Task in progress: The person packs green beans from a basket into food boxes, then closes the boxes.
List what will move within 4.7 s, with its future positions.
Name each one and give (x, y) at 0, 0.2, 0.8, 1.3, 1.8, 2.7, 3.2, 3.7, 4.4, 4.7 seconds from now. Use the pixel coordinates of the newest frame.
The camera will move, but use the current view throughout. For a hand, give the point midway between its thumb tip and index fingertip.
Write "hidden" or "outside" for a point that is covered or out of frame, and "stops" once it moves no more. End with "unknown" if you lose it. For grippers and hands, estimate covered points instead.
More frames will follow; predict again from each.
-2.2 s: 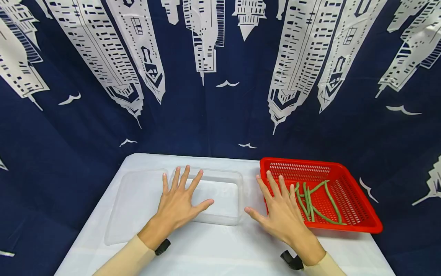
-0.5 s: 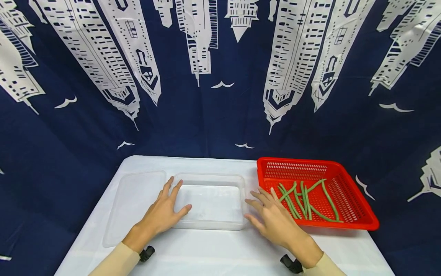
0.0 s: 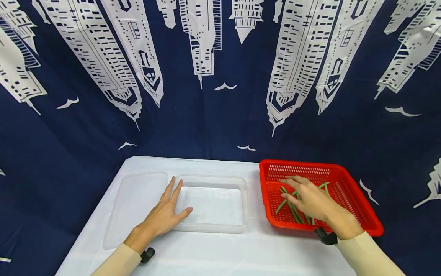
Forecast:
green bean: (285, 201) (285, 201) (286, 198) (287, 196) (281, 180) (235, 177) (218, 180) (212, 181) (210, 193) (210, 193)
right hand: (284, 189) (291, 192) (290, 202) (291, 199) (286, 183) (242, 178) (224, 181) (216, 182) stops

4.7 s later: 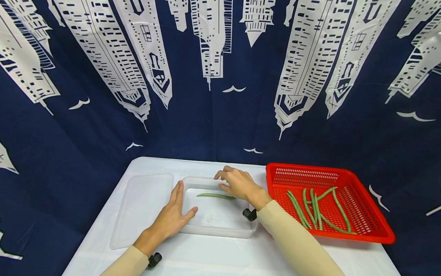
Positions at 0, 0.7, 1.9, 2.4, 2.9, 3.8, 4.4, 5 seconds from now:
green bean: (322, 195) (322, 195) (322, 195) (322, 196) (321, 197) (319, 190) (325, 187) (326, 178)
right hand: (222, 183) (247, 180) (326, 187) (324, 197) (325, 199) (325, 190) (334, 183) (336, 178)

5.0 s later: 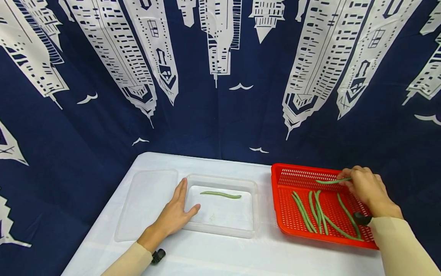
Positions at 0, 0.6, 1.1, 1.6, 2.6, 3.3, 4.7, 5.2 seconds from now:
green bean: (335, 182) (315, 178) (294, 180) (278, 181) (252, 186) (232, 187) (221, 208) (221, 208)
right hand: (346, 181) (323, 181) (301, 183) (284, 184) (260, 188) (239, 190) (229, 191) (243, 186)

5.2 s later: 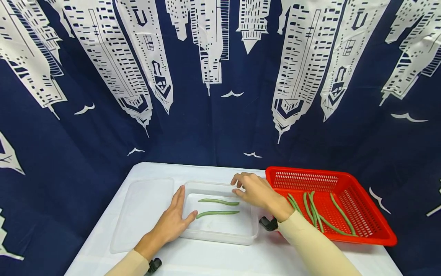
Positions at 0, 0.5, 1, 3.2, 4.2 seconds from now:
green bean: (344, 214) (344, 214) hidden (334, 211) (320, 193)
right hand: (238, 189) (264, 185) (296, 185) (331, 197) (314, 183)

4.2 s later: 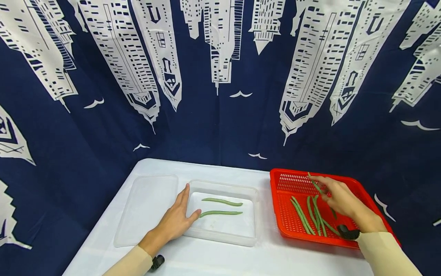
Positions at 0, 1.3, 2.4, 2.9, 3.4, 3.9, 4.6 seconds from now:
green bean: (326, 197) (290, 193) (250, 187) (236, 189) (228, 193) (223, 196) (222, 210)
right hand: (319, 187) (286, 187) (250, 185) (237, 189) (229, 193) (224, 196) (224, 198)

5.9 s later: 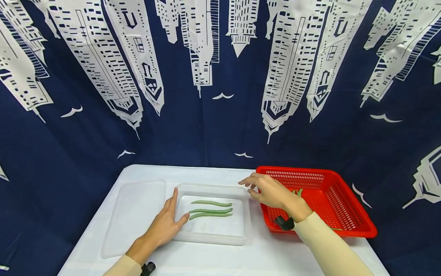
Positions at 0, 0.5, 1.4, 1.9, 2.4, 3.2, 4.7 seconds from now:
long green bean: (313, 218) (313, 218) (313, 218) (311, 217) (314, 214) (311, 208) (262, 195)
right hand: (249, 188) (280, 185) (303, 196) (304, 202) (306, 199) (308, 185) (259, 187)

